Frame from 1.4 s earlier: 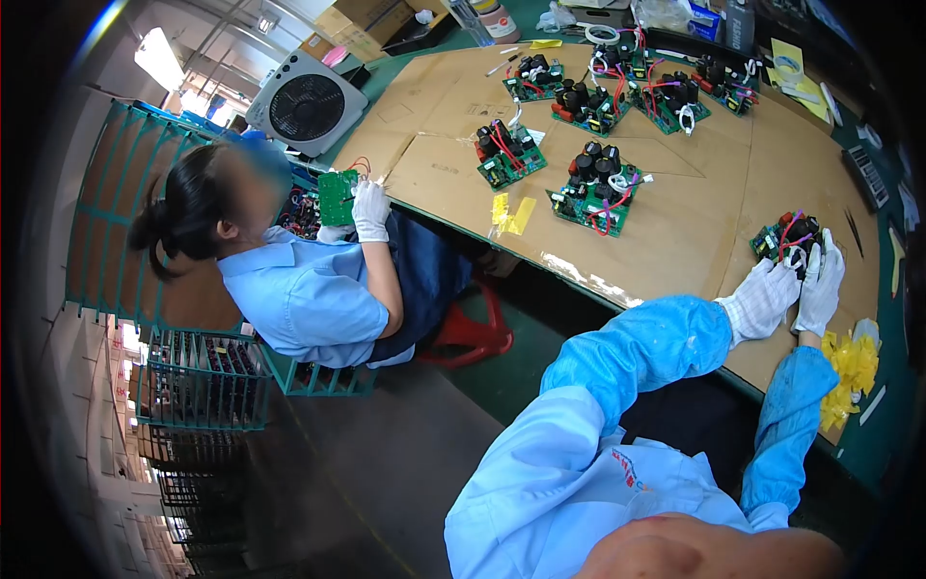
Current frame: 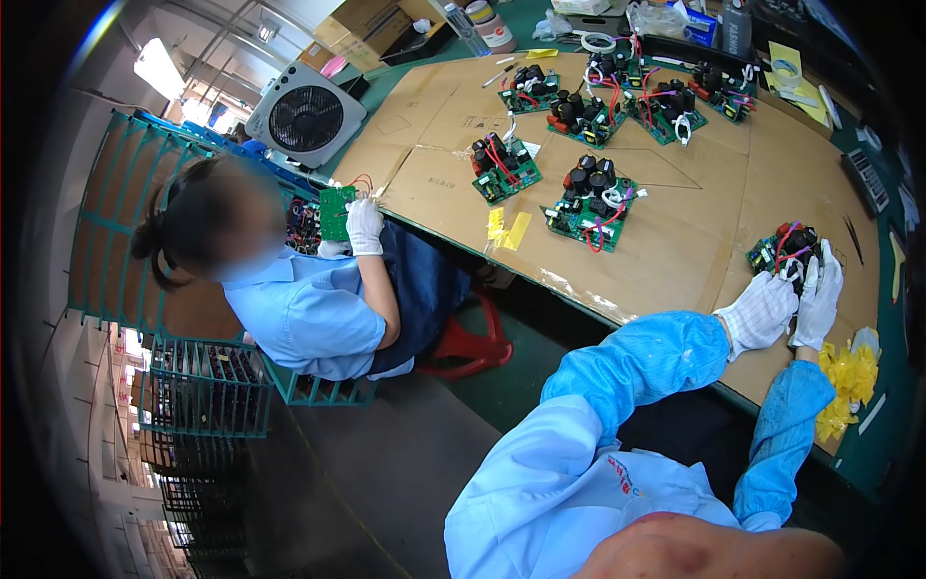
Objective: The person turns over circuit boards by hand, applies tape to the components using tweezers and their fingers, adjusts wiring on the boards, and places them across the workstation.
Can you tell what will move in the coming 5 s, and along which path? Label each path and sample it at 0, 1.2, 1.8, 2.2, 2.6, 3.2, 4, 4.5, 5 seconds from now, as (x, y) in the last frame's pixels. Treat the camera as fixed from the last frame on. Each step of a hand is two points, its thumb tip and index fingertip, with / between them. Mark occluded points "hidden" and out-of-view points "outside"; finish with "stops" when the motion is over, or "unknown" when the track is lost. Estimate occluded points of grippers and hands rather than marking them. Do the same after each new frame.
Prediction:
green circuit board with capacitors and wires: (784, 253) (802, 274) (802, 276) (801, 277) (809, 284) (800, 276) (794, 274) (783, 311) (782, 318)
white-handled utility knife: hidden (788, 324) (784, 322) (788, 320) (807, 320) (791, 316) (855, 283) (812, 384) (777, 354)
small piece of yellow tape: hidden hidden hidden hidden (797, 315) (790, 296) (842, 255) hidden hidden
left hand: (782, 323)/(786, 308) (773, 312)/(804, 304) (774, 315)/(802, 305) (772, 316)/(799, 308) (776, 308)/(799, 303) (782, 244)/(783, 238) (771, 243)/(775, 242) (760, 275)/(766, 273) (755, 278)/(767, 272)
right hand: (814, 261)/(825, 241) (791, 336)/(801, 321) (785, 339)/(787, 314) (790, 336)/(791, 314) (809, 334)/(807, 309) (793, 332)/(791, 307) (864, 311)/(858, 264) (813, 393)/(824, 368) (776, 375)/(773, 350)

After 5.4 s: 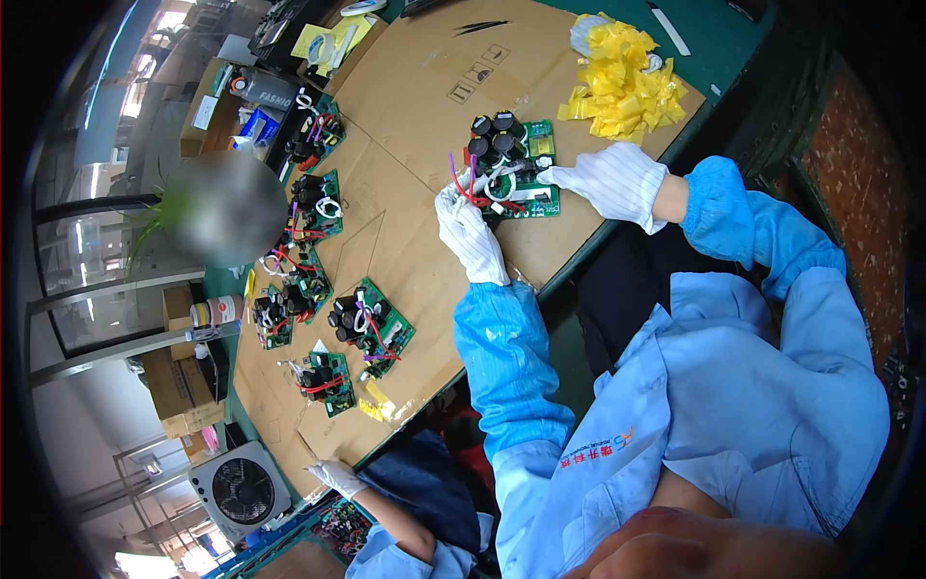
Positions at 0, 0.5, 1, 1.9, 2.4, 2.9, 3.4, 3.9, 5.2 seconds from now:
green circuit board with capacitors and wires: (515, 166) (520, 169) (522, 169) (528, 171) stops
left hand: (461, 194)/(465, 178) (461, 191)/(465, 175) (465, 192)/(469, 174) (531, 135)/(531, 96) (537, 134)/(522, 128) stops
right hand: (589, 184)/(551, 172) (597, 148)/(573, 133) (595, 187)/(559, 179) (592, 162)/(595, 151) (584, 170)/(587, 161) (586, 165)/(579, 150) (582, 154)/(575, 141) (580, 163)/(576, 149) (584, 160)/(583, 144)

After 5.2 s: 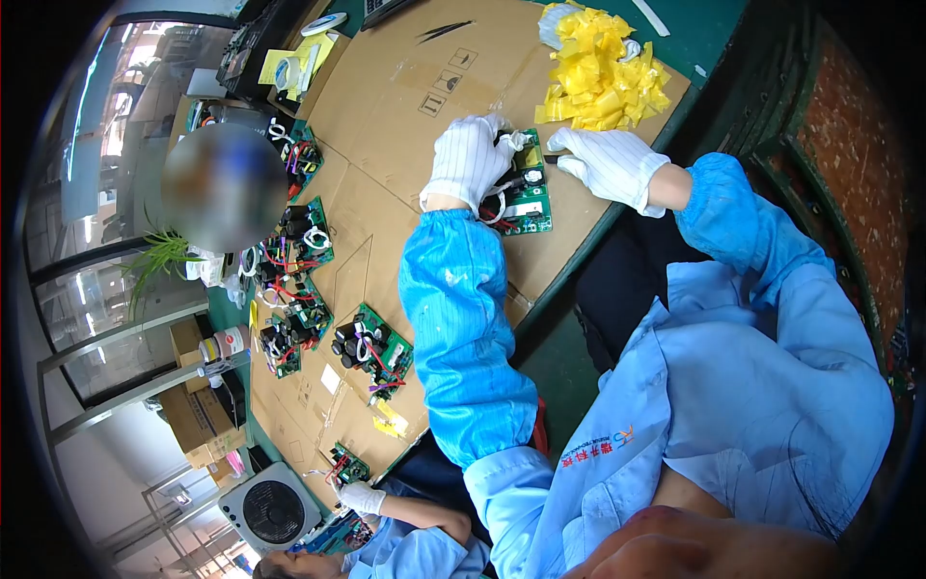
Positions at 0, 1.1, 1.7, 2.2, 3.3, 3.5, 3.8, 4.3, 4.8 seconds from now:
green circuit board with capacitors and wires: (517, 182) (512, 186) (537, 177) (538, 177) (529, 158) (528, 152) (530, 150) (522, 184) (514, 188)
left hand: (519, 137)/(500, 130) (514, 136)/(504, 134) (525, 133)/(513, 117) (526, 133)/(514, 117) (523, 134)/(509, 127) (524, 130)/(512, 121) (524, 129)/(510, 120) (503, 144)/(492, 136) (498, 145)/(485, 132)
right hand: (567, 165)/(564, 147) (564, 166)/(541, 151) (553, 149)/(534, 138) (558, 145)/(537, 131) (561, 131)/(544, 120) (564, 120)/(549, 108) (553, 141)/(539, 126) (550, 141)/(538, 129) (628, 80)/(611, 55)

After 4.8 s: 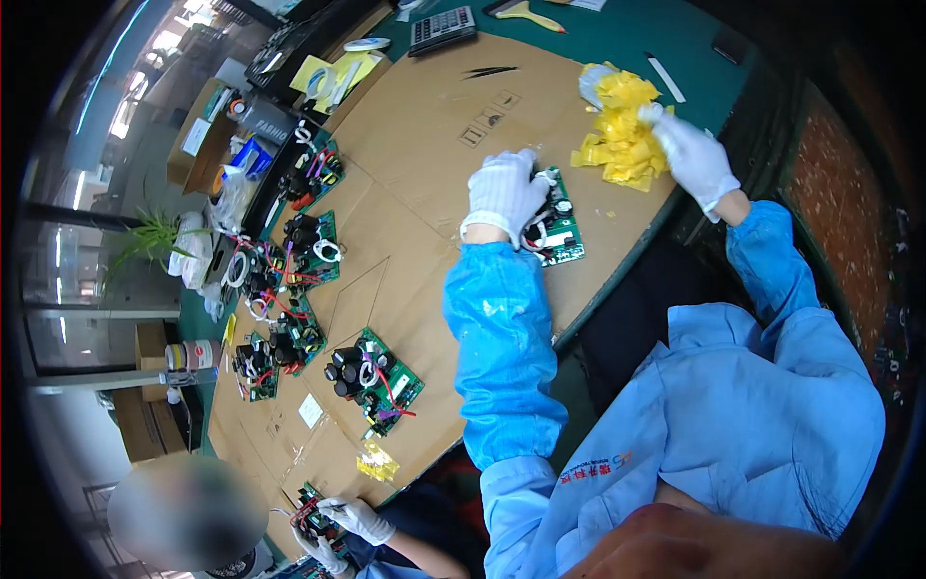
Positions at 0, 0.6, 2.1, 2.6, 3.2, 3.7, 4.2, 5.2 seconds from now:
green circuit board with capacitors and wires: (550, 221) (533, 214) (476, 207) (429, 228) stops
white-handled utility knife: hidden (593, 185) (595, 192) (590, 192) (533, 215) stops
left hand: (542, 179)/(529, 166) (518, 173)/(513, 165) (408, 189)/(440, 223) (368, 250)/(393, 241) (366, 250)/(394, 246) (365, 251)/(395, 248) (367, 251)/(396, 250) (371, 247)/(400, 244)
right hand: (659, 135)/(647, 113) (594, 198)/(586, 160) (601, 200)/(589, 178) (595, 202)/(586, 181) (534, 224)/(523, 196) stops

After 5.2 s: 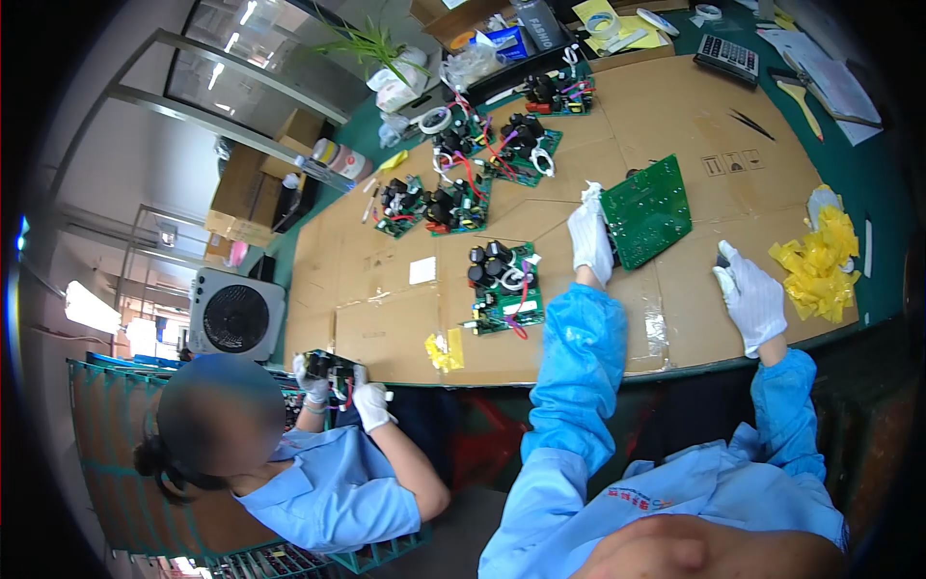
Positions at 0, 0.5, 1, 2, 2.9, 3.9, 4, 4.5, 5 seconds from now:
green circuit board with capacitors and wires: (645, 211) (650, 214) (656, 220) (652, 262) (649, 261) (685, 293) (684, 297) stops
white-handled utility knife: (723, 263) (723, 263) (723, 263) (736, 255) (733, 256) (747, 240) (740, 233) (759, 254) (759, 254)
black tweezers: (751, 124) (751, 124) (751, 124) (751, 124) (751, 124) (751, 124) (751, 124) (741, 135) (727, 148)
left hand: (588, 187)/(609, 203) (596, 190)/(604, 207) (629, 213)/(624, 234) (803, 485)/(864, 397) (653, 290)/(640, 259) (707, 371)/(719, 339) (704, 382)/(720, 352) (611, 321)/(610, 286) (667, 297)/(687, 252)

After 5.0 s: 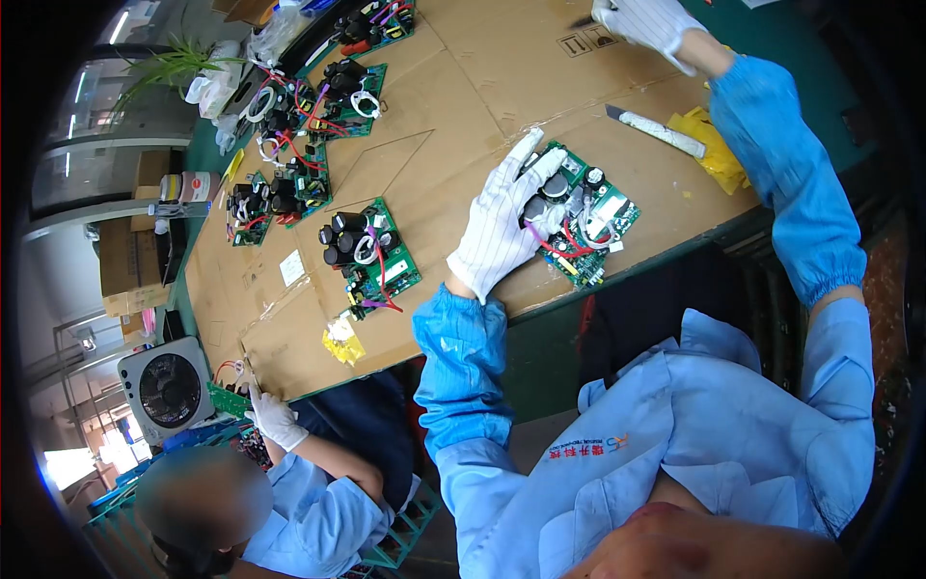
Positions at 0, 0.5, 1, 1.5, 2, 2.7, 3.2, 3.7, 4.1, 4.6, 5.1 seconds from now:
black tweezers: (587, 20) (646, 123) (608, 256) hidden hidden (605, 246) (614, 243) (614, 242) (610, 247) (617, 237) (607, 243)
left hand: (551, 211)/(560, 152) (531, 215)/(515, 187) (560, 254)/(534, 208) (553, 253)/(533, 209) (553, 255)/(532, 209) (555, 251)/(534, 208) stops
right hand: (608, 17)/(608, 16) (639, 117)/(636, 116) (625, 266)/(616, 248) (609, 256)/(596, 244) (619, 248)/(603, 235) (599, 265)/(593, 241) (605, 259)/(604, 242) stops

